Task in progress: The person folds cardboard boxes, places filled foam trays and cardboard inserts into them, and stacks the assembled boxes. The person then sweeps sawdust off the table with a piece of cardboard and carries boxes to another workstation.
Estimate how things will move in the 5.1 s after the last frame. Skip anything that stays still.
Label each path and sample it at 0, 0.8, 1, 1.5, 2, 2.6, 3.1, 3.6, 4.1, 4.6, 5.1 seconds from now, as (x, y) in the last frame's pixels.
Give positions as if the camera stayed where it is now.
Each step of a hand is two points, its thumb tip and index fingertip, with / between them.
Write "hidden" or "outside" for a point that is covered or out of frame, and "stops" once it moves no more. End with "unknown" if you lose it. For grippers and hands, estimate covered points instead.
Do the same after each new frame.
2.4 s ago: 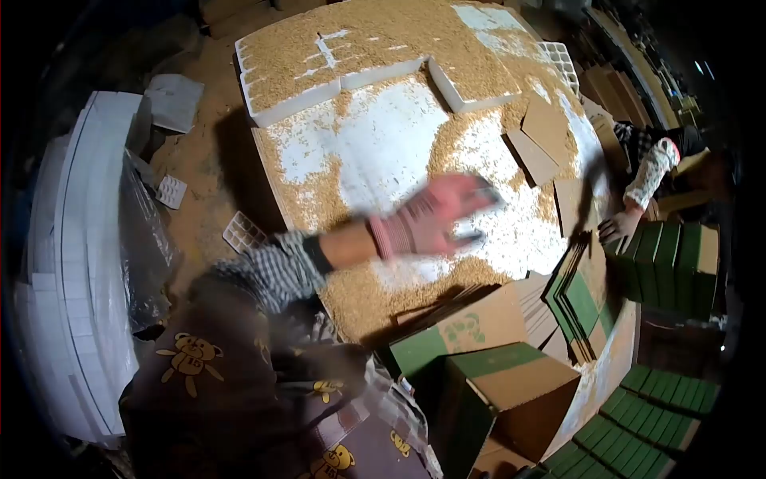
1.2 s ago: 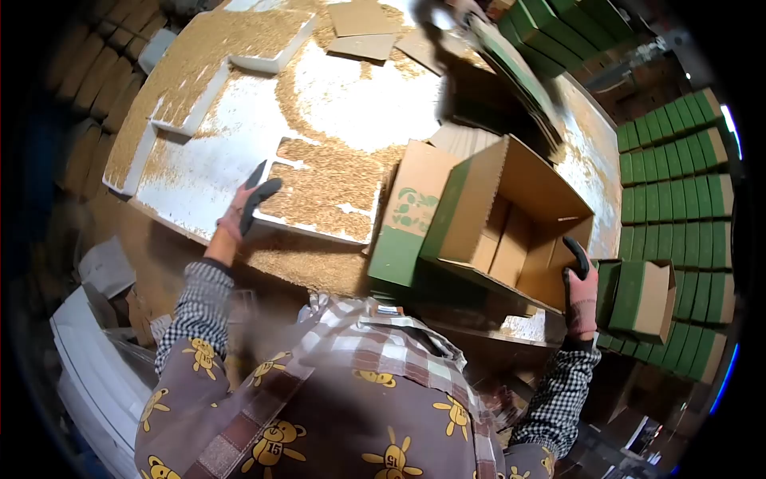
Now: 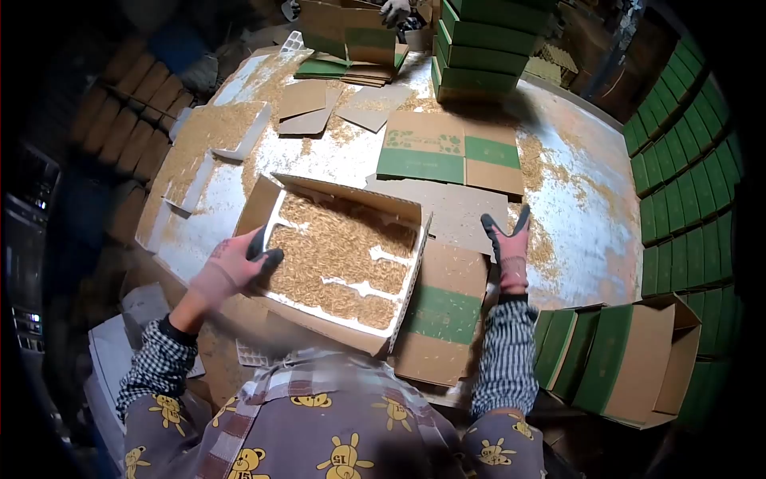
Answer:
green and brown cardboard box: (335, 263) (343, 269) (345, 269) (508, 289) (665, 380) (660, 367) stops
green and brown cardboard box: (440, 311) (440, 311) (440, 311) (440, 311) (440, 311) (409, 312) (382, 308) (323, 375) (343, 323) (236, 340) (308, 282)
brown cardboard insert sheet: (449, 210) (369, 258) (332, 272) (499, 339) hidden hidden hidden hidden hidden hidden hidden
left hand: (275, 255)/(271, 239) (290, 275)/(310, 265) (286, 234)/(292, 199) (358, 236)/(388, 223) (650, 375)/(647, 346) (406, 307)/(406, 273) (285, 268)/(309, 234) (299, 321)/(324, 310) (277, 303)/(299, 244) (289, 263)/(309, 245) (255, 337)/(257, 320)
right hand: (483, 234)/(514, 211) (374, 295)/(382, 257) (442, 290)/(461, 259) (585, 397)/(619, 353) (651, 422)/(657, 406) (517, 403)/(536, 398) (531, 338)/(566, 328) (453, 340)/(523, 281) (372, 312)/(400, 273) (364, 380)/(418, 349) (418, 369)/(439, 345)

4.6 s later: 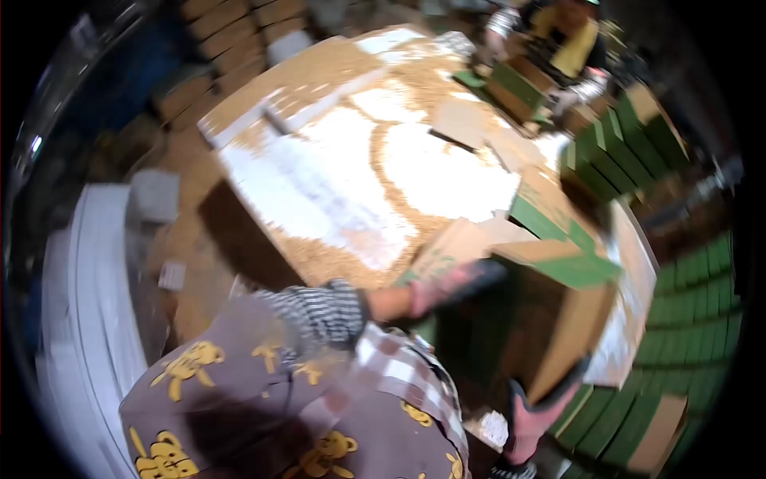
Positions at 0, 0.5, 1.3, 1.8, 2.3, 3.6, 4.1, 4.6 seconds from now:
green and brown cardboard box: (527, 317) (517, 297) (515, 304) (505, 290) (458, 358) (458, 358) (512, 299) (543, 318)
white foam tray filled with sawdust: (305, 93) (305, 93) (319, 161) (370, 210) (517, 271) hidden hidden hidden
brown cardboard insert sheet: (516, 246) (516, 246) (516, 246) (516, 246) hidden (519, 272) (507, 304) (529, 307)
left hand: (496, 259)/(502, 251) (502, 319)/(527, 303) (354, 201)/(348, 181) (331, 206)/(336, 199) (389, 243)/(418, 191) (493, 209)/(498, 189) (485, 248)/(515, 237) (485, 238)/(495, 237)
right hand: (513, 383)/(577, 363) (526, 387)/(546, 371) (547, 368)/(559, 349) (555, 354)/(564, 328) (546, 336)/(558, 310) (507, 337)/(512, 316) (564, 364)/(576, 343) (561, 353)/(582, 336)

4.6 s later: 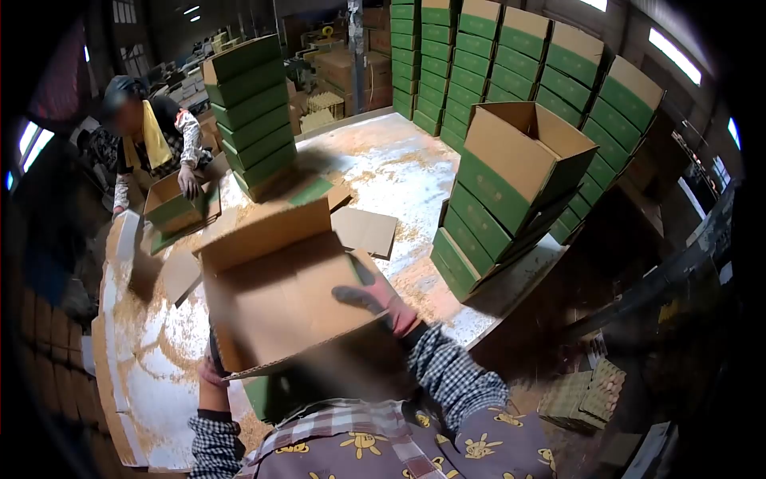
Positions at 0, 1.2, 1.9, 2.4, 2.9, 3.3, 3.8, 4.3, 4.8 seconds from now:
green and brown cardboard box: (299, 299) (514, 133) stops
green and brown cardboard box: (281, 389) (330, 333) (256, 340) (258, 335) (248, 347) (256, 335) (269, 339) (296, 317) (271, 334)
white foam tray filled with sawdust: (122, 439) (122, 439) (122, 439) (122, 439) (122, 439) (122, 439) (116, 439) (183, 409) (211, 387)
left hand: (226, 325)/(234, 312) (328, 369)/(297, 343) (237, 342)/(238, 316) (236, 350)/(215, 322) (212, 330)/(207, 291) (221, 392)/(214, 368) (123, 421)/(115, 426) (209, 413)/(202, 402) (196, 396)/(189, 386)
right hand: (334, 291)/(343, 254) (416, 296)/(414, 278) (322, 260)/(340, 213) (284, 290)/(275, 241) (358, 364)/(353, 328) (295, 334)/(280, 312) (298, 316)/(293, 291) (359, 314)/(345, 288) (340, 320)/(322, 288)

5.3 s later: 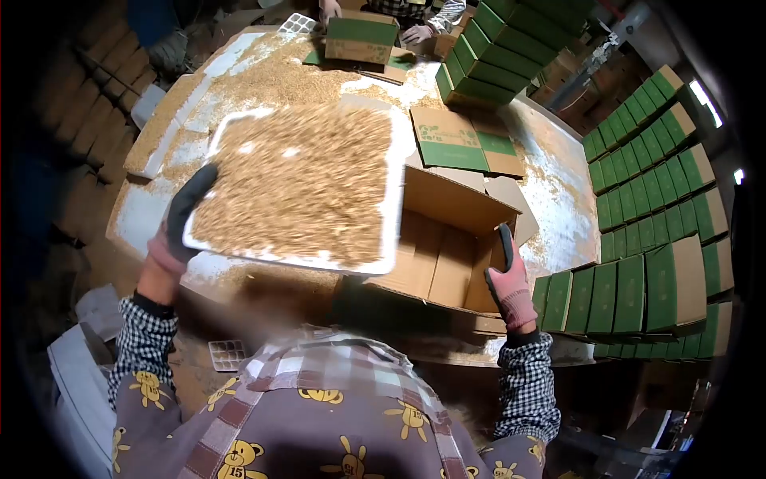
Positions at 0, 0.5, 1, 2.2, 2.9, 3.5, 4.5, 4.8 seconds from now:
green and brown cardboard box: (437, 251) (448, 270) (425, 240) (460, 251) (697, 289) (713, 274) stops
green and brown cardboard box: (395, 314) (395, 314) (395, 314) (395, 314) (395, 314) (471, 271) (469, 234) (443, 248)
white foam tray filled with sawdust: (299, 186) (470, 226) (437, 243) hidden hidden hidden hidden hidden
brown cardboard insert sheet: (512, 204) (512, 204) (515, 202) (447, 240) hidden hidden hidden hidden
left hand: (214, 191)/(238, 171) (410, 200)/(400, 183) (390, 228)/(373, 220) (379, 198)/(384, 194) (701, 275)/(691, 265) (435, 282)/(439, 237) (403, 256)/(419, 209) (388, 220)/(389, 204)
right hand: (489, 270)/(502, 228) (495, 282)/(515, 230) (512, 230)/(523, 218) (491, 267)/(509, 238) (685, 339)/(685, 328) (519, 301)/(531, 288) (506, 215)/(539, 184) (459, 309)/(493, 240)

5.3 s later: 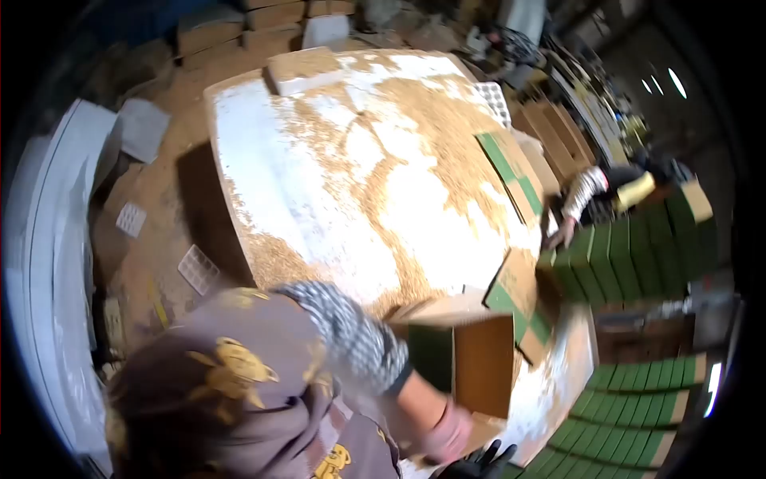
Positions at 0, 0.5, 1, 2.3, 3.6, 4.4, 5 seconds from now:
green and brown cardboard box: (461, 371) (455, 352) (451, 370) (422, 467) (422, 467) (479, 447) hidden
white foam tray filled with sawdust: (305, 69) (312, 64) (319, 142) (491, 429) hidden hidden hidden
brown cardboard insert sheet: (478, 324) (478, 324) (478, 324) hidden (449, 407) (460, 418) hidden
left hand: (421, 456)/(430, 459) (313, 101)/(307, 80) (353, 219)/(359, 197) (437, 397)/(480, 372) (451, 412)/(476, 399) (454, 378)/(464, 365) unknown
right hand: (429, 404)/(467, 393) (448, 392)/(471, 383) (449, 426)/(470, 415) (484, 452)/(490, 428) (438, 450)/(440, 435) (478, 460)/(498, 441) unknown

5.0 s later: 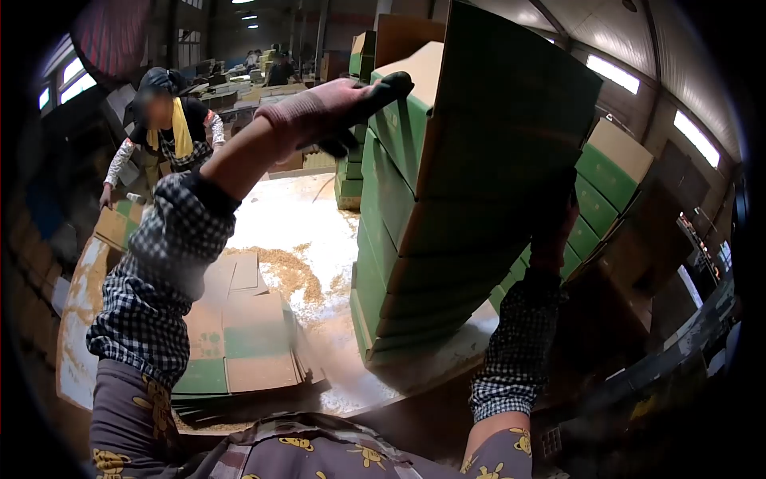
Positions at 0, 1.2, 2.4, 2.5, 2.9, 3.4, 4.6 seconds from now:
stack of green cardboard boxes: (437, 281) hidden (241, 208) (241, 208) hidden hidden hidden
bundle of flattened cardboard boxes: (233, 347) (233, 347) (230, 361) (233, 358) (224, 353) (167, 367) outside

